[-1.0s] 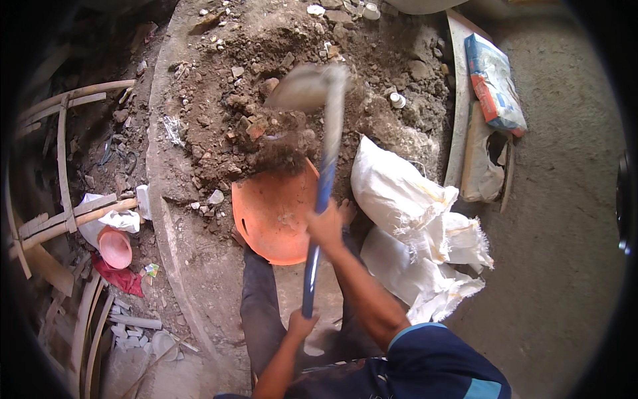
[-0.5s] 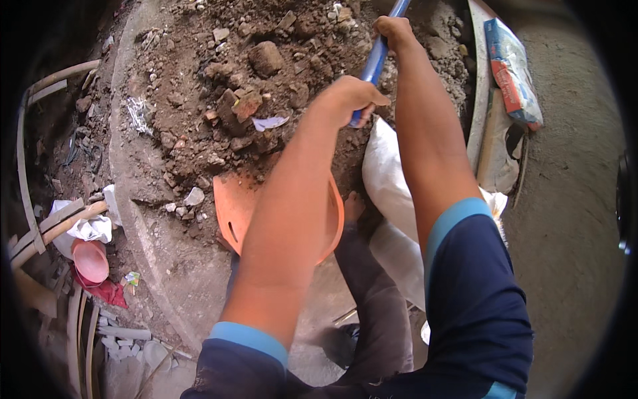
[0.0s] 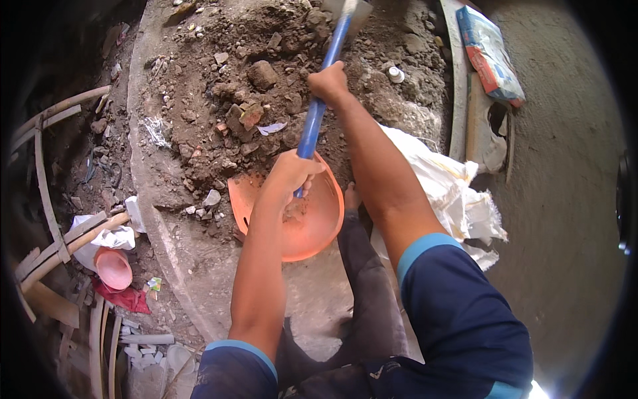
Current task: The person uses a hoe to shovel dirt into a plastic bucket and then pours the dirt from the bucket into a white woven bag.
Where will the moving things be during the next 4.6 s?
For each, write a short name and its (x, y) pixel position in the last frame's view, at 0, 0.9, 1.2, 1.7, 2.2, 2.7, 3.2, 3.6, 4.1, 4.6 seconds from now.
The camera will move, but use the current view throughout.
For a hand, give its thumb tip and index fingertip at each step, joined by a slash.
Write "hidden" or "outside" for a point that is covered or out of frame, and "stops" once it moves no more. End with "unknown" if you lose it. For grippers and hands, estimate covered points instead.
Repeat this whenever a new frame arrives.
hoe with blue handle: (332, 58) (302, 203) (367, 121) (340, 68) (300, 92) (320, 213) (294, 112) (257, 171) (316, 93) (293, 173)
left hand: (324, 167)/(312, 167) (318, 362)/(313, 356) (331, 287)/(324, 279) (307, 129)/(303, 123) (294, 255)/(287, 253) (327, 343)/(321, 340) (291, 207)/(287, 205) (312, 320)/(307, 319) (333, 260)/(326, 255) (320, 318)/(314, 317)
right hand: (316, 77)/(336, 70) (297, 235)/(305, 221) (350, 147)/(360, 134) (350, 38)/(352, 41) (285, 120)/(297, 112) (311, 247)/(320, 230) (299, 78)/(308, 76) (262, 209)/(270, 194) (311, 135)/(324, 114) (295, 201)/(305, 187)

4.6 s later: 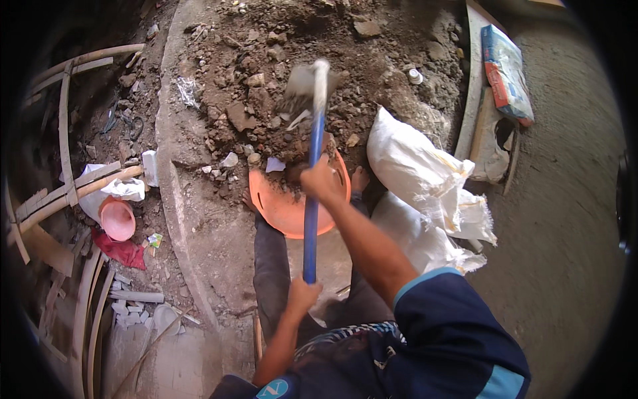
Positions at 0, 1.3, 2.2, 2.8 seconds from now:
hoe with blue handle: (317, 145) (318, 192) (312, 175) (370, 136)
left hand: (315, 282)/(310, 280) (313, 327)/(308, 325) (321, 310)/(316, 309) (329, 264)/(325, 257)
right hand: (314, 169)/(325, 159) (309, 225)/(318, 210) (308, 203)/(316, 192) (354, 160)/(364, 153)

